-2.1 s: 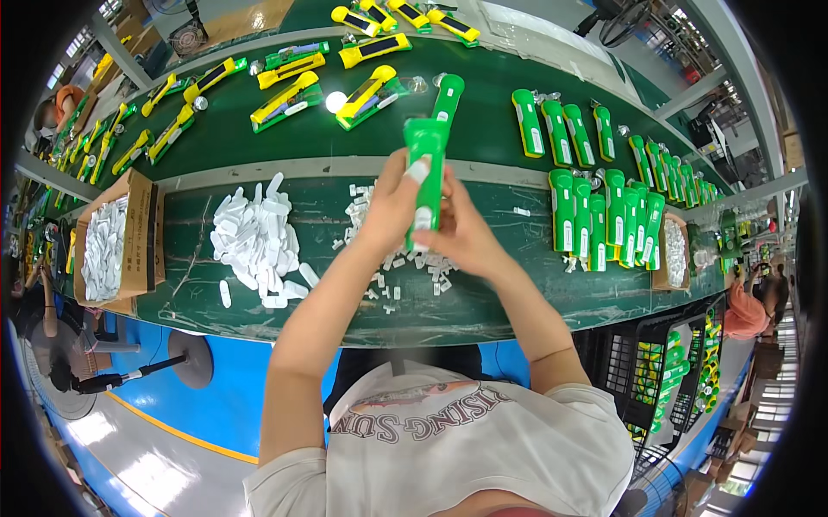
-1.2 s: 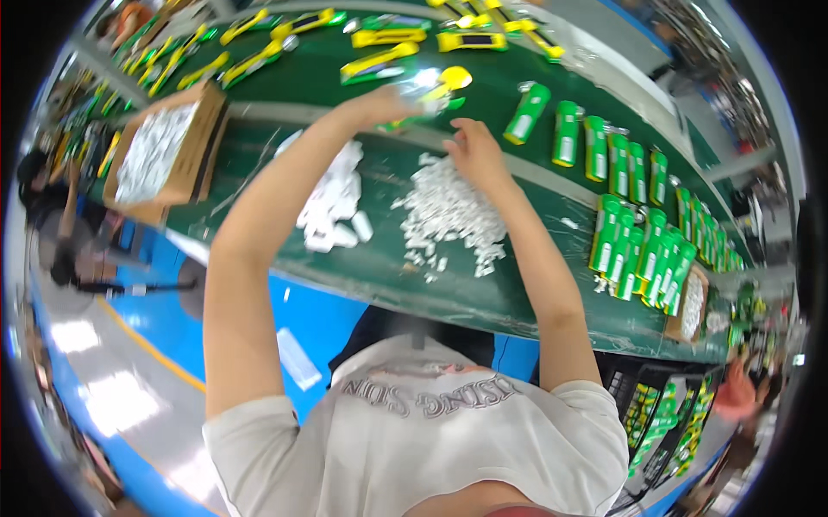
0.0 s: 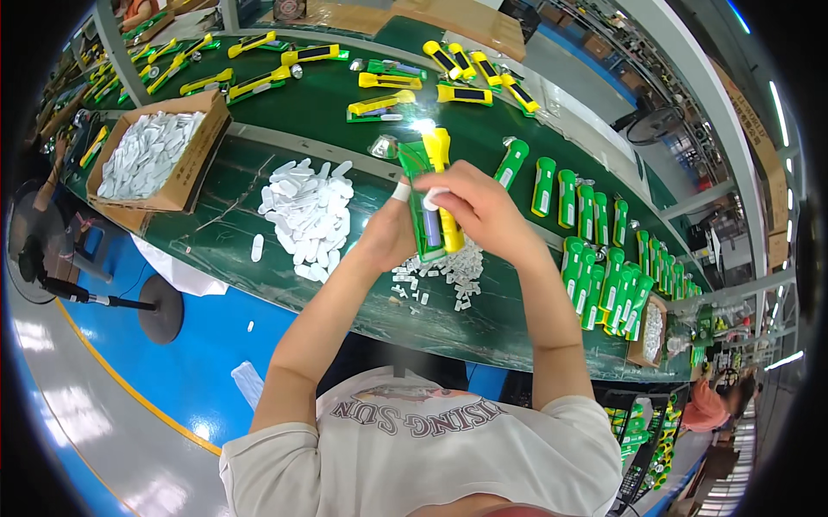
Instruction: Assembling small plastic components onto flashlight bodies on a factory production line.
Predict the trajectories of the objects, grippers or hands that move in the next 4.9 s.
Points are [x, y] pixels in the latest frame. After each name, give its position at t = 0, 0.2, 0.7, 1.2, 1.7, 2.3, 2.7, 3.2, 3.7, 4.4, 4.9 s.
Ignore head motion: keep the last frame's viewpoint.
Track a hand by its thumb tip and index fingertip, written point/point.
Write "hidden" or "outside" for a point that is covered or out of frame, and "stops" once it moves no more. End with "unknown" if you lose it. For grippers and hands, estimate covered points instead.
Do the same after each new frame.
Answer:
green and yellow flashlight: [433, 194] [444, 208] [471, 234] [447, 210] [437, 211] [425, 211] [432, 208] [427, 194] [449, 213] [477, 228] [482, 219]
white oblong plastic cover: [433, 198] [437, 210] [430, 215] [425, 219] [419, 223] hidden hidden hidden hidden hidden hidden
left hand: [402, 173]/[441, 174] [422, 207]/[450, 183] [452, 236]/[465, 206] [426, 200]/[447, 195] [410, 196]/[428, 190] [411, 206]/[424, 202] [399, 212]/[413, 208] [381, 177]/[401, 186] [410, 199]/[428, 206] [462, 237]/[459, 213] [468, 229]/[464, 206]
right hand: [438, 202]/[435, 187] [440, 210]/[447, 176] [418, 201]/[423, 157] [461, 237]/[474, 201] [470, 234]/[460, 212] [437, 252]/[442, 210] [424, 261]/[423, 224] [481, 241]/[478, 232] [477, 250]/[477, 236] [477, 236]/[478, 228] [471, 224]/[489, 213]

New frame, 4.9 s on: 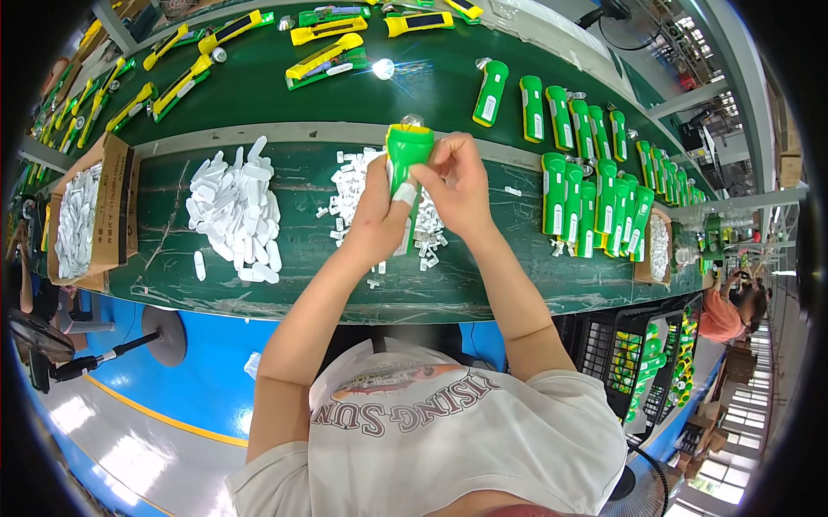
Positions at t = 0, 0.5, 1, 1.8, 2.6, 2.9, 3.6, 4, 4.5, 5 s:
green and yellow flashlight: [406, 184] [434, 70] [422, 91] stops
green and yellow flashlight: [419, 23] [416, 31] [439, 36] [222, 196] [280, 219] [317, 203] [337, 221] [316, 198] [303, 205] [301, 209]
white oblong plastic cover: hidden hidden hidden hidden [288, 215] [312, 189] [307, 229] [294, 224] [282, 219] [271, 215]
left hand: [409, 184]/[399, 156] [447, 74]/[437, 72] [369, 53]/[400, 65] [181, 206]/[213, 180] [223, 220]/[260, 181] [266, 208]/[304, 165] [310, 216]/[325, 177] [275, 194]/[302, 171] [268, 195]/[293, 177] [316, 227]/[301, 186]
right hand: [412, 177]/[430, 158] [443, 36]/[434, 13] [470, 53]/[465, 18] [296, 227]/[286, 197] [297, 215]/[275, 205] [337, 186]/[312, 173] [323, 224]/[277, 151] [358, 216]/[347, 180] [346, 226]/[334, 203] [343, 238]/[332, 209]

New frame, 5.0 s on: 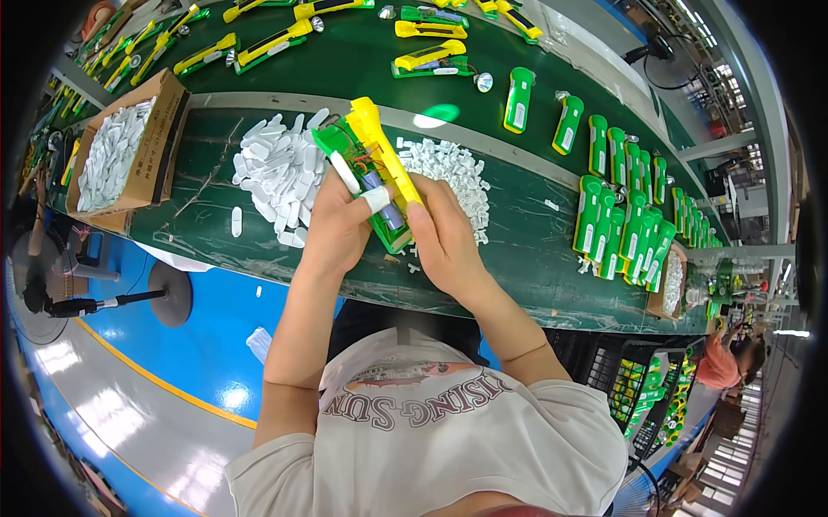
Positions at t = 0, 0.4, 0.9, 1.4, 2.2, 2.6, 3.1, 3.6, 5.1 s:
green and yellow flashlight: [373, 173] [385, 176] [384, 182] [361, 166] [455, 184] [451, 180] [471, 151] [524, 90] [530, 105]
green and yellow flashlight: [431, 58] [431, 58] [431, 58] [431, 58] [431, 58] [431, 58] [431, 58] [459, 71] [267, 152]
small white plastic switch: hidden hidden hidden [488, 187] [453, 178] [454, 158] [455, 135] [520, 80] hidden
left hand: [387, 193]/[377, 151] [383, 207]/[382, 158] [357, 152]/[363, 144] [333, 142]/[355, 154] [444, 189]/[436, 156] [443, 186]/[433, 153] [455, 136]/[452, 126] [452, 86]/[443, 59] [229, 146]/[276, 131]
right hand: [416, 206]/[407, 178] [404, 226]/[410, 174] [403, 242]/[387, 200] [496, 189]/[492, 181] [462, 185]/[464, 174] [451, 172]/[473, 159] [460, 164]/[487, 128] [498, 113]/[533, 92] [334, 138]/[342, 124]

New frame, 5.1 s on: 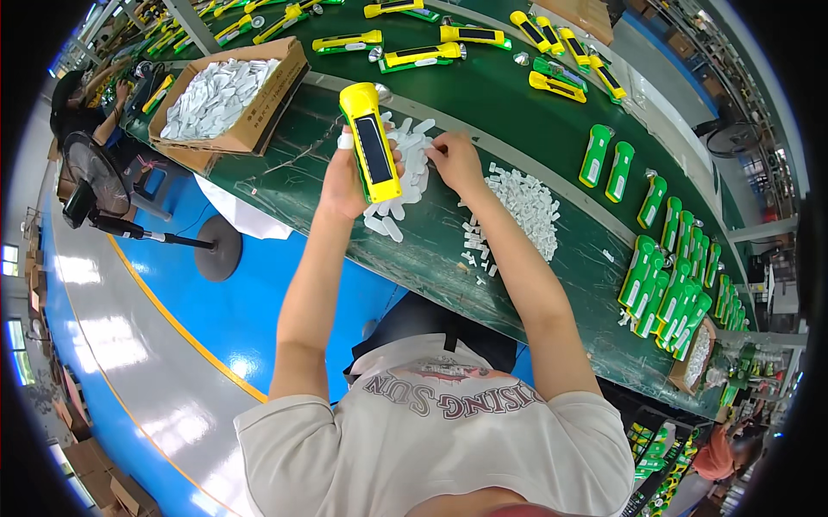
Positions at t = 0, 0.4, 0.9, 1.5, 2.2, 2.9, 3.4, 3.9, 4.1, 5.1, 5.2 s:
green and yellow flashlight: [371, 142] [434, 157] [490, 174] [472, 158] [471, 161] [454, 154] [446, 171] [469, 158] [500, 171] [545, 187] [541, 147]
white oblong plastic cover: [428, 146] [460, 153] [487, 169] [457, 161] hidden hidden hidden hidden hidden hidden hidden
small white plastic switch: hidden hidden hidden hidden hidden hidden hidden [547, 231] [554, 240] [537, 175] [529, 133]
left hand: [343, 125]/[387, 126] [395, 143]/[438, 132] [465, 165]/[487, 134] [447, 152]/[476, 139] [445, 145]/[460, 139] [462, 153]/[455, 141] [460, 162]/[465, 166] [440, 133]/[462, 139] [472, 148]/[491, 156] [536, 183]/[532, 167] [531, 138]/[528, 128]
right hand: [431, 148]/[440, 137] [473, 163]/[465, 135] [482, 165]/[487, 147] [495, 211]/[511, 150] [508, 185]/[504, 162] [481, 209]/[476, 165] [544, 228]/[548, 204] [551, 242]/[558, 229] [558, 246]/[561, 237] [549, 173]/[563, 167] [571, 132]/[586, 124]

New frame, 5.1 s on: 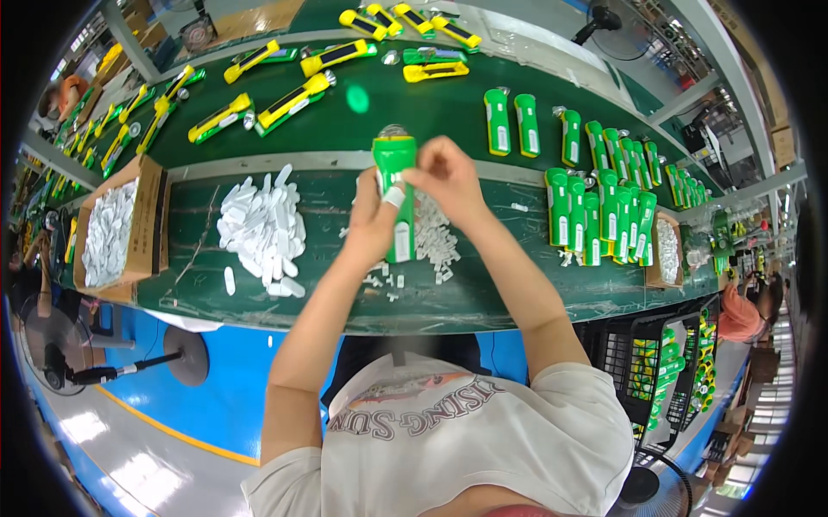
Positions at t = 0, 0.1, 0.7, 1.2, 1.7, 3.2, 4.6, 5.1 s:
green and yellow flashlight: [396, 196] [379, 156] [375, 109] [411, 118] stops
green and yellow flashlight: [435, 67] [435, 67] [443, 71] [340, 133] [217, 225] [314, 214] [315, 221] [303, 239]
white oblong plastic cover: hidden hidden hidden hidden [291, 212] hidden [291, 235] hidden
small white plastic switch: [399, 178] [379, 138] hidden hidden hidden hidden hidden hidden
left hand: [400, 187]/[394, 171] [381, 143]/[377, 133] [377, 105]/[361, 94] [316, 132]/[343, 129] [181, 235]/[210, 220] [264, 216]/[286, 195] [323, 258]/[305, 202] [265, 217]/[275, 205]
right hand: [410, 171]/[422, 157] [427, 113]/[440, 97] [450, 74]/[449, 60] [353, 137]/[348, 126] [290, 217]/[301, 207] [340, 226]/[329, 203] [337, 262]/[321, 217] [341, 283]/[305, 252]

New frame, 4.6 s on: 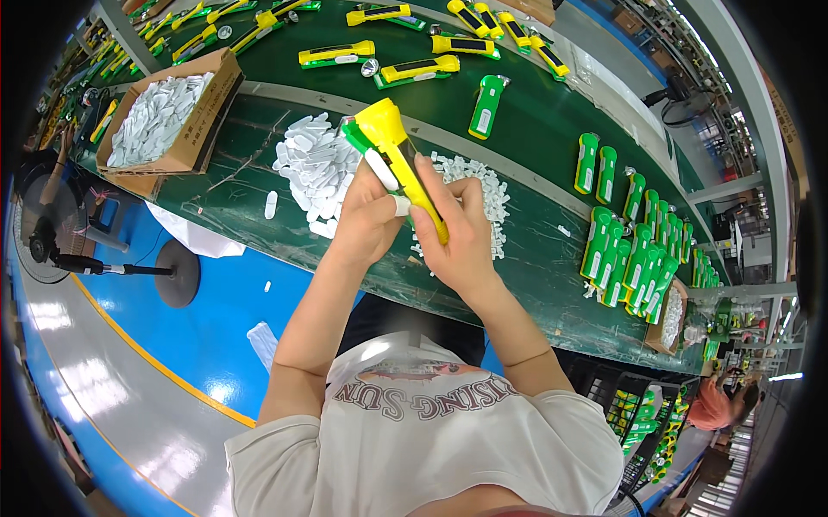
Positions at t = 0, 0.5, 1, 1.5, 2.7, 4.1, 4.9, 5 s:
green and yellow flashlight: [399, 168] [383, 183] [406, 204] [422, 183] [473, 207] [558, 121] [572, 144] [572, 144]
green and yellow flashlight: [417, 70] [417, 70] [417, 70] [417, 70] [417, 70] [446, 80] [341, 95] [320, 108]
small white plastic switch: hidden hidden hidden [501, 211] [464, 207] hidden hidden hidden
left hand: [406, 203]/[403, 145] [357, 144]/[364, 139] [388, 192]/[390, 194] [384, 162]/[404, 165] [458, 222]/[449, 177] [505, 92]/[487, 67] [340, 87]/[357, 99] [313, 98]/[335, 110]
right hand: [419, 211]/[424, 162] [405, 235]/[390, 190] [437, 268]/[439, 233] [504, 219]/[504, 208] [467, 209]/[492, 177] [539, 146]/[565, 136] [369, 175]/[371, 162] [362, 171]/[368, 162]

